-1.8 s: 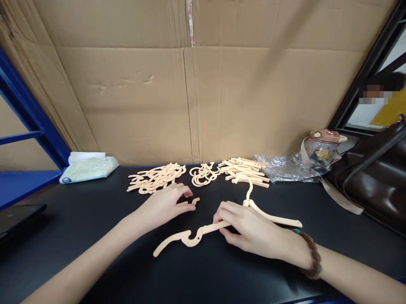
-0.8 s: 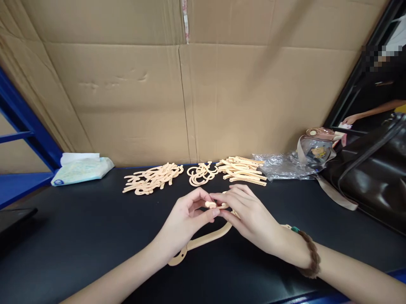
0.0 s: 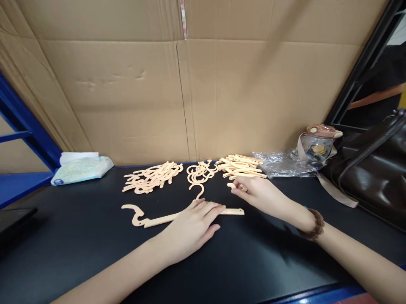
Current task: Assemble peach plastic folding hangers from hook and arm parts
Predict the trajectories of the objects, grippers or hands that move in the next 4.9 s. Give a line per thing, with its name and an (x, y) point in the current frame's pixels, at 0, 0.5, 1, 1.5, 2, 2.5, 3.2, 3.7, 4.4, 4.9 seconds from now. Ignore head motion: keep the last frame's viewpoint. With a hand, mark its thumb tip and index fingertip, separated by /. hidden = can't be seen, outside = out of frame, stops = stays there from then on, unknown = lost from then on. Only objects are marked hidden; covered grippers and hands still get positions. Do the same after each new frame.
peach folding hanger: (195, 208) (174, 216) (173, 206) (164, 209) (170, 209) (169, 210) (171, 210) (170, 211) (172, 199) (205, 157)
peach notched hanger tip: (236, 186) (230, 194) (225, 200) (230, 205) (232, 214) (234, 217) (228, 211) (227, 210) hidden hidden
left hand: (215, 223)/(228, 208) (211, 214)/(214, 216) (207, 216)/(208, 216) (208, 208)/(211, 207) (210, 215)/(213, 216) (213, 219)/(215, 222) (215, 215)/(214, 219) (214, 212)/(214, 218) (213, 212)/(215, 201) (164, 166)/(183, 185)
right hand: (234, 187)/(240, 192) (227, 193)/(234, 203) (223, 199)/(227, 212) (224, 201)/(223, 201) (226, 209)/(221, 213) (228, 217)/(227, 223) (227, 211)/(235, 217) (226, 212)/(227, 215) (230, 197)/(230, 200) (243, 171)/(248, 176)

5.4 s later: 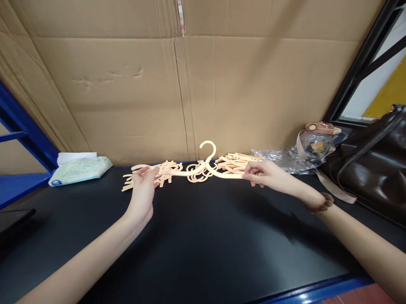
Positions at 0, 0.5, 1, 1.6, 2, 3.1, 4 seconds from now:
peach folding hanger: (207, 165) (202, 174) (198, 178) (202, 178) (200, 178) (219, 198) (210, 213)
left hand: (160, 167)/(152, 168) (196, 192)/(187, 172) (192, 190)/(192, 190) (197, 193)/(195, 193) (196, 191)/(194, 192) (205, 208)/(217, 206) (217, 231)/(213, 194)
right hand: (242, 176)/(248, 180) (239, 181)/(244, 186) (235, 189)/(242, 186) (235, 183)/(236, 178) (236, 183)/(232, 175) (231, 187)/(227, 169) (221, 210)/(208, 201)

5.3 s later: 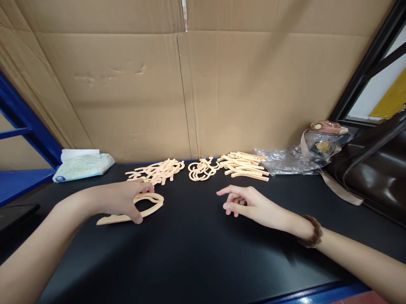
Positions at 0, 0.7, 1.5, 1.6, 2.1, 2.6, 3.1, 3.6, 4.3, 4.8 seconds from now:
peach folding hanger: (135, 209) (125, 209) (120, 208) stops
pair of peach notched hanger tips: hidden hidden hidden (148, 176) (147, 156) (200, 226) (195, 223) stops
peach hanger hook: hidden hidden hidden hidden hidden hidden (197, 170) (203, 197) (191, 211) (191, 211)
left hand: (139, 213)/(154, 193) (122, 216)/(143, 191) (150, 181)/(148, 185) (150, 178)/(147, 182) (150, 153)/(154, 155) (211, 205)/(206, 211) (192, 188)/(192, 189) (208, 195)/(206, 200) (200, 203)/(203, 199) (198, 200)/(199, 198)
right hand: (224, 206)/(217, 199) (224, 209)/(217, 205) (224, 210)/(217, 208) (224, 210)/(217, 208) (223, 209)/(217, 208) (220, 191)/(215, 188) (199, 171)/(202, 172) (206, 215)/(205, 212) (253, 165)/(254, 169) (256, 162)/(257, 163)

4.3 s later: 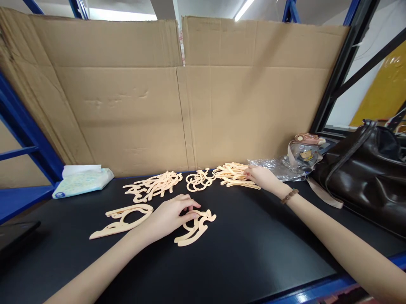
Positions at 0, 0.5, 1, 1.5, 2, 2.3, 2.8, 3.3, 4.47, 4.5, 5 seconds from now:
peach curved hanger arm: hidden hidden (243, 172) (230, 164) (223, 179) (203, 207) (202, 201) (198, 207) (202, 200) (203, 199) (203, 209)
peach curved hanger arm: hidden hidden (243, 170) (236, 164) (228, 176) (209, 203) (209, 190) (214, 197) (209, 204) stops
left hand: (199, 213)/(201, 209) (196, 210)/(198, 208) (195, 209)/(197, 208) (194, 207)/(196, 207) (194, 208)/(197, 201) (193, 193)/(196, 193) (189, 194)/(187, 197) (187, 209)/(186, 205) (187, 190)/(188, 195) (186, 189)/(188, 195) (193, 207)/(201, 205)
right hand: (246, 175)/(248, 179) (249, 172)/(250, 173) (246, 176)/(250, 179) (239, 170)/(236, 170) (231, 182)/(232, 183) (217, 206)/(218, 206) (217, 193)/(219, 197) (218, 198)/(220, 201) (217, 197)/(213, 197) (217, 196)/(214, 198) (216, 204)/(209, 205)

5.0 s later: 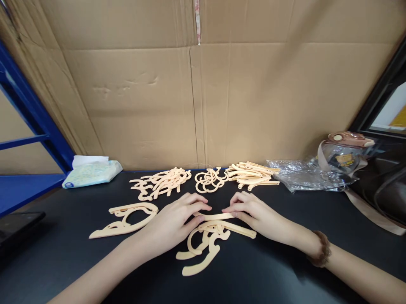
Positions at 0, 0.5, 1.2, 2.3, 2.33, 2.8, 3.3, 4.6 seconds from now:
peach hanger hook: (197, 235) (202, 232) (254, 197) (235, 205) (235, 205) (239, 196) (239, 210) (238, 204)
peach curved hanger arm: (214, 217) (211, 217) (211, 199) (172, 205) (175, 205) (189, 202) (198, 220) (194, 228)
left hand: (203, 215)/(212, 212) (205, 220)/(202, 223) (203, 206)/(209, 207) (190, 175)/(195, 175) (192, 177)/(197, 180) (204, 194)/(196, 203) (220, 223)/(216, 220) (223, 239)/(223, 246)
right hand: (230, 212)/(221, 212) (220, 240)/(217, 234) (254, 173)/(251, 188) (232, 204)/(229, 208) (231, 205)/(229, 208) (237, 195)/(230, 193) (233, 210)/(227, 209) (233, 215)/(233, 221)

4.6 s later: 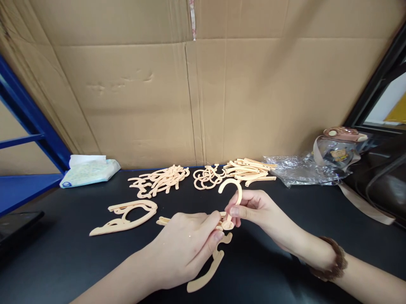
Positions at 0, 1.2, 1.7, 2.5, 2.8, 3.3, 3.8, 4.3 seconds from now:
peach hanger hook: (233, 198) (232, 209) (224, 213) (197, 167) (192, 169) (193, 168) (204, 174) (211, 186)
peach curved hanger arm: (192, 222) (193, 232) (189, 229) (183, 205) (180, 205) (180, 203) (187, 210) (186, 219)
peach curved hanger arm: (223, 216) (223, 216) (223, 216) (223, 216) (224, 218) (222, 199) (222, 204) (222, 212)
left hand: (220, 231)/(220, 239) (232, 250)/(225, 249) (222, 237)/(218, 237) (199, 187)/(200, 184) (196, 185)/(196, 183) (199, 182)/(204, 187) (206, 193)/(215, 198) (208, 208)/(217, 212)
right hand: (229, 209)/(229, 214) (228, 224)/(230, 229) (219, 228)/(225, 236) (231, 217)/(228, 206) (230, 218)/(228, 212) (229, 200)/(227, 205) (230, 204)/(224, 202) (231, 209)/(224, 208)

